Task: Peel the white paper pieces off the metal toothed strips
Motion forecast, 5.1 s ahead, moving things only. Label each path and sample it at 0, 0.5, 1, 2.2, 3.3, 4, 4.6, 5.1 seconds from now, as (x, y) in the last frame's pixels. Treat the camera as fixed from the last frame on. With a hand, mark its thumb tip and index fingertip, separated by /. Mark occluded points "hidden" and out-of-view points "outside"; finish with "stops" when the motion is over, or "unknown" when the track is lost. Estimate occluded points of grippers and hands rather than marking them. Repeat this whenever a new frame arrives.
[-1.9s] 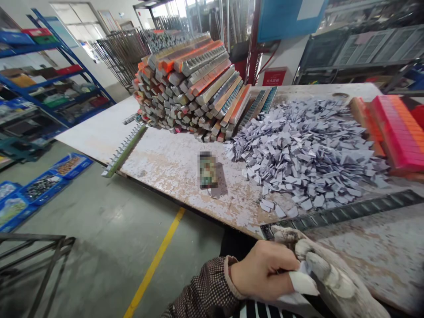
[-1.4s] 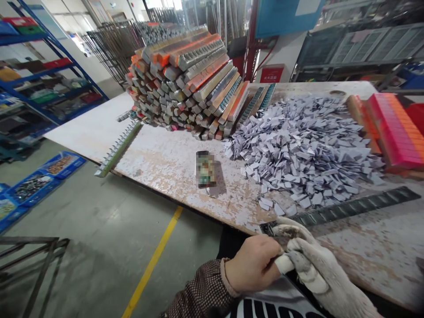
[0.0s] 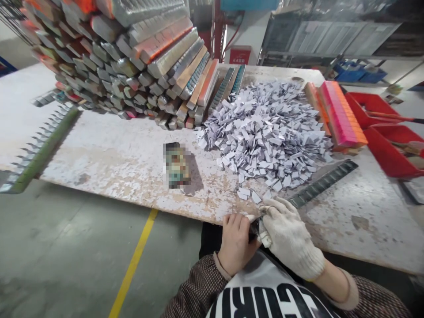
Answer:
dark toothed metal strip: (306, 195) (313, 193) (333, 193) (333, 193) (311, 196) (315, 199) stops
small white paper piece: hidden hidden (246, 190) (288, 234) (273, 220) hidden hidden hidden
small white paper piece: hidden hidden hidden hidden hidden (247, 197) (279, 218) (284, 213)
left hand: (250, 234)/(251, 229) (257, 231)/(254, 211) (238, 195)/(243, 192) (294, 240)/(275, 247) (261, 234)/(256, 221) (241, 203)/(245, 198) (290, 229)/(271, 219) (273, 227)/(262, 215)
right hand: (266, 222)/(260, 222) (291, 217)/(287, 218) (313, 224)/(310, 226) (295, 233)/(289, 232) (274, 215)/(274, 214) (268, 227)/(272, 228) (283, 223)/(281, 214) (293, 218)/(292, 220)

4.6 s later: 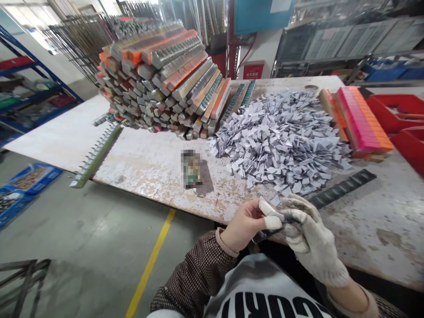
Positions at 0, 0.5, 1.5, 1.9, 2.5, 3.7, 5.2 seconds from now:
dark toothed metal strip: (319, 201) (319, 201) (310, 203) (314, 200) (312, 202) (310, 203) (306, 208)
small white paper piece: hidden hidden hidden hidden (272, 196) (287, 220) hidden
left hand: (284, 223)/(271, 216) (271, 223)/(263, 214) (263, 240)/(259, 224) (259, 227)/(258, 220) (259, 201)/(268, 197) (272, 240)/(268, 223) (289, 215)/(291, 211)
right hand: (285, 222)/(282, 214) (295, 219)/(293, 220) (272, 222)/(279, 220) (286, 219)/(286, 220) (298, 215)/(295, 215) (288, 215)/(291, 220) (303, 204)/(298, 202)

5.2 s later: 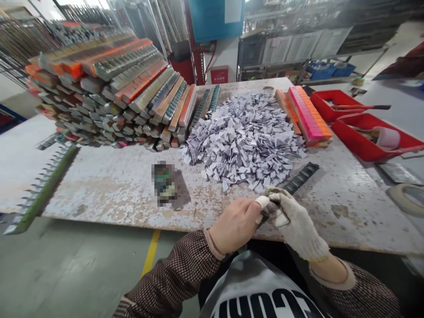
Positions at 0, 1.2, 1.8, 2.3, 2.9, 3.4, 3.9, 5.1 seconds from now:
dark toothed metal strip: (273, 206) (267, 210) (268, 215) stops
small white paper piece: hidden hidden hidden hidden (257, 179) (252, 202) (256, 220) (260, 221)
left hand: (260, 215)/(261, 212) (236, 224)/(237, 217) (247, 204)/(246, 204) (240, 207)/(239, 206) (239, 211)/(238, 210) (250, 212)/(247, 215) (256, 228)/(246, 233) (242, 248)/(244, 236)
right hand: (270, 203)/(266, 201) (255, 221)/(256, 221) (272, 185)/(269, 182) (267, 186)/(265, 186) (267, 185)/(260, 182) (256, 202)/(256, 198) unknown

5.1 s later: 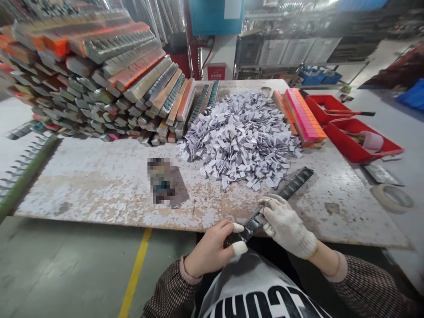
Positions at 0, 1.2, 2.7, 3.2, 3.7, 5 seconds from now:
dark toothed metal strip: (267, 211) (266, 217) (266, 217) (263, 217) (262, 218) (259, 218)
small white paper piece: hidden (264, 194) (260, 221) (269, 216) (267, 216) (264, 216)
left hand: (245, 245)/(246, 233) (251, 201)/(259, 191) (257, 229)/(249, 236) (253, 259)/(246, 236) (246, 254)/(248, 236) (245, 254)/(248, 234)
right hand: (262, 216)/(260, 217) (267, 194)/(267, 196) unknown

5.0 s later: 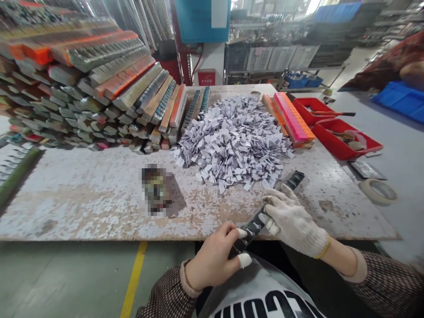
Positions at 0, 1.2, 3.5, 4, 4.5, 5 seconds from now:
dark toothed metal strip: (258, 221) (262, 217) (266, 224) (264, 221) (267, 215) (267, 217)
small white paper piece: hidden hidden (259, 218) (273, 210) stops
left hand: (248, 260)/(249, 239) (258, 245)/(251, 225) (257, 224)/(246, 233) (261, 235)/(253, 230) (254, 257)/(254, 236) (255, 259)/(253, 237)
right hand: (262, 213)/(263, 214) (271, 211)/(274, 212) unknown

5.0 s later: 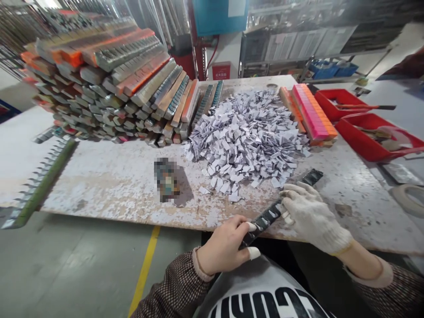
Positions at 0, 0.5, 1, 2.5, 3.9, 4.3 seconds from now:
small white paper piece: hidden hidden hidden (282, 206) (267, 238) (282, 221)
left hand: (256, 253)/(255, 232) (261, 258)/(255, 232) (264, 259)/(256, 232) (262, 256)/(255, 232) (265, 243)/(249, 254) (272, 251)/(255, 232)
right hand: (280, 205)/(280, 207) (277, 209)/(277, 209) (279, 208)/(280, 212) (286, 201)/(285, 205) (276, 235)/(268, 236) (288, 213)/(280, 210)

